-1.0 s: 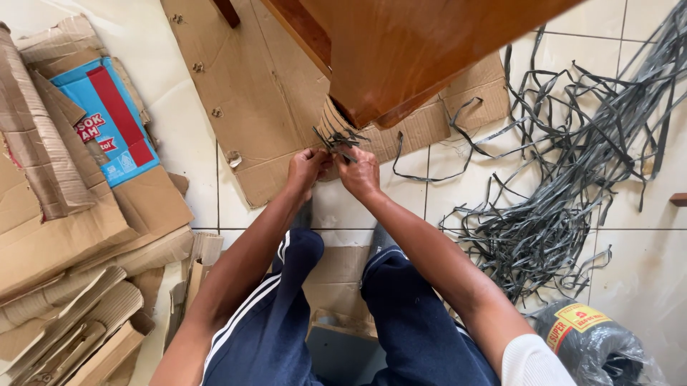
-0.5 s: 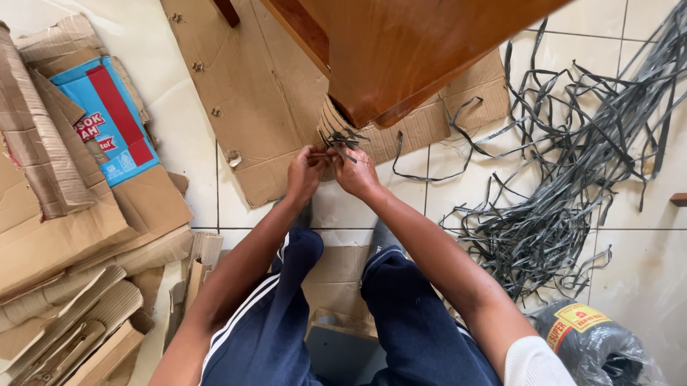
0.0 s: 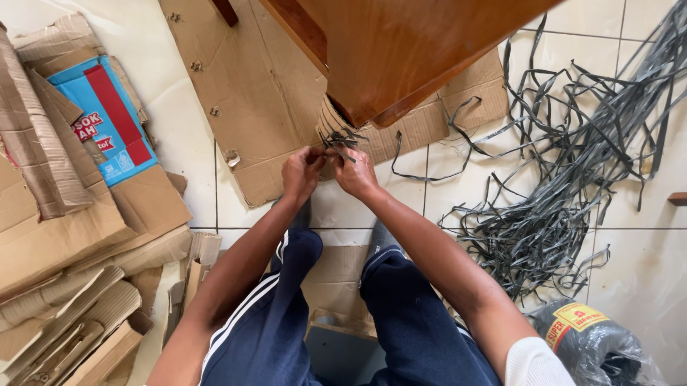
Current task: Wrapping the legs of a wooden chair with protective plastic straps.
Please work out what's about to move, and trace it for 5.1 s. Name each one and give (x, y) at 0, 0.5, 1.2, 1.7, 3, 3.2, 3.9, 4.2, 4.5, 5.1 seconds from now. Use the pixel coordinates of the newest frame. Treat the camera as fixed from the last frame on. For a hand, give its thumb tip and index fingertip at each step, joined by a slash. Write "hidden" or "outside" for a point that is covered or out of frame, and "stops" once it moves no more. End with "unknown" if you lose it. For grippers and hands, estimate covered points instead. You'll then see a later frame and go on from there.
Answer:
wooden chair: (395, 48) (395, 48) (395, 48) (395, 48) (395, 48) (395, 48) (395, 48) (395, 48) outside outside
black plastic tie strap: (334, 147) (334, 148) (336, 148) (337, 148) (288, 374) stops
left hand: (322, 157)/(320, 153) (323, 155)/(320, 151) (325, 149)/(320, 146) (323, 168)/(324, 156) (205, 257)/(220, 242) (245, 204)/(255, 179) (284, 28)/outside (249, 8)/outside outside outside
right hand: (335, 158)/(330, 150) (333, 160)/(335, 156) (333, 160)/(337, 160) (339, 155)/(338, 162) (412, 210)/(406, 206) (429, 203)/(424, 199) (455, 139)/(488, 70) (364, 116)/outside (298, 92)/(367, 18) (323, 154)/(371, 86)

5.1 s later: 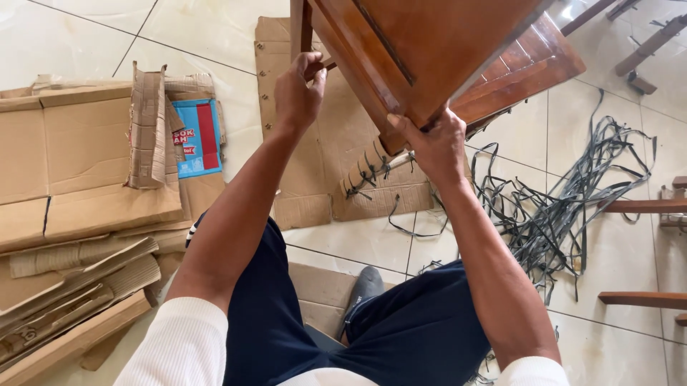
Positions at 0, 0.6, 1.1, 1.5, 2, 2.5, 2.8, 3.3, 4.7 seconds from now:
wooden chair: (429, 59) (445, 67) (444, 71) (436, 72) (423, 53) (416, 45) (421, 44) (435, 40) (429, 57)
flat brown cardboard sheet: (338, 139) (338, 139) (338, 139) (338, 139) (346, 147) (353, 144) (357, 145) (355, 144) (350, 141)
left hand: (323, 68)/(319, 58) (268, 8)/outside outside/(281, 0) outside outside (271, 22)/(285, 19) (284, 44)/(291, 26) (317, 95)/(308, 72) (408, 163)/(406, 133)
right hand: (393, 117)/(408, 106) (421, 167)/(423, 161) (435, 179)/(424, 173) (435, 173)/(416, 174) (456, 141)/(438, 150) (500, 112)/(478, 103) (523, 102)/(513, 83) (561, 94)/(549, 68) (539, 91)/(546, 81)

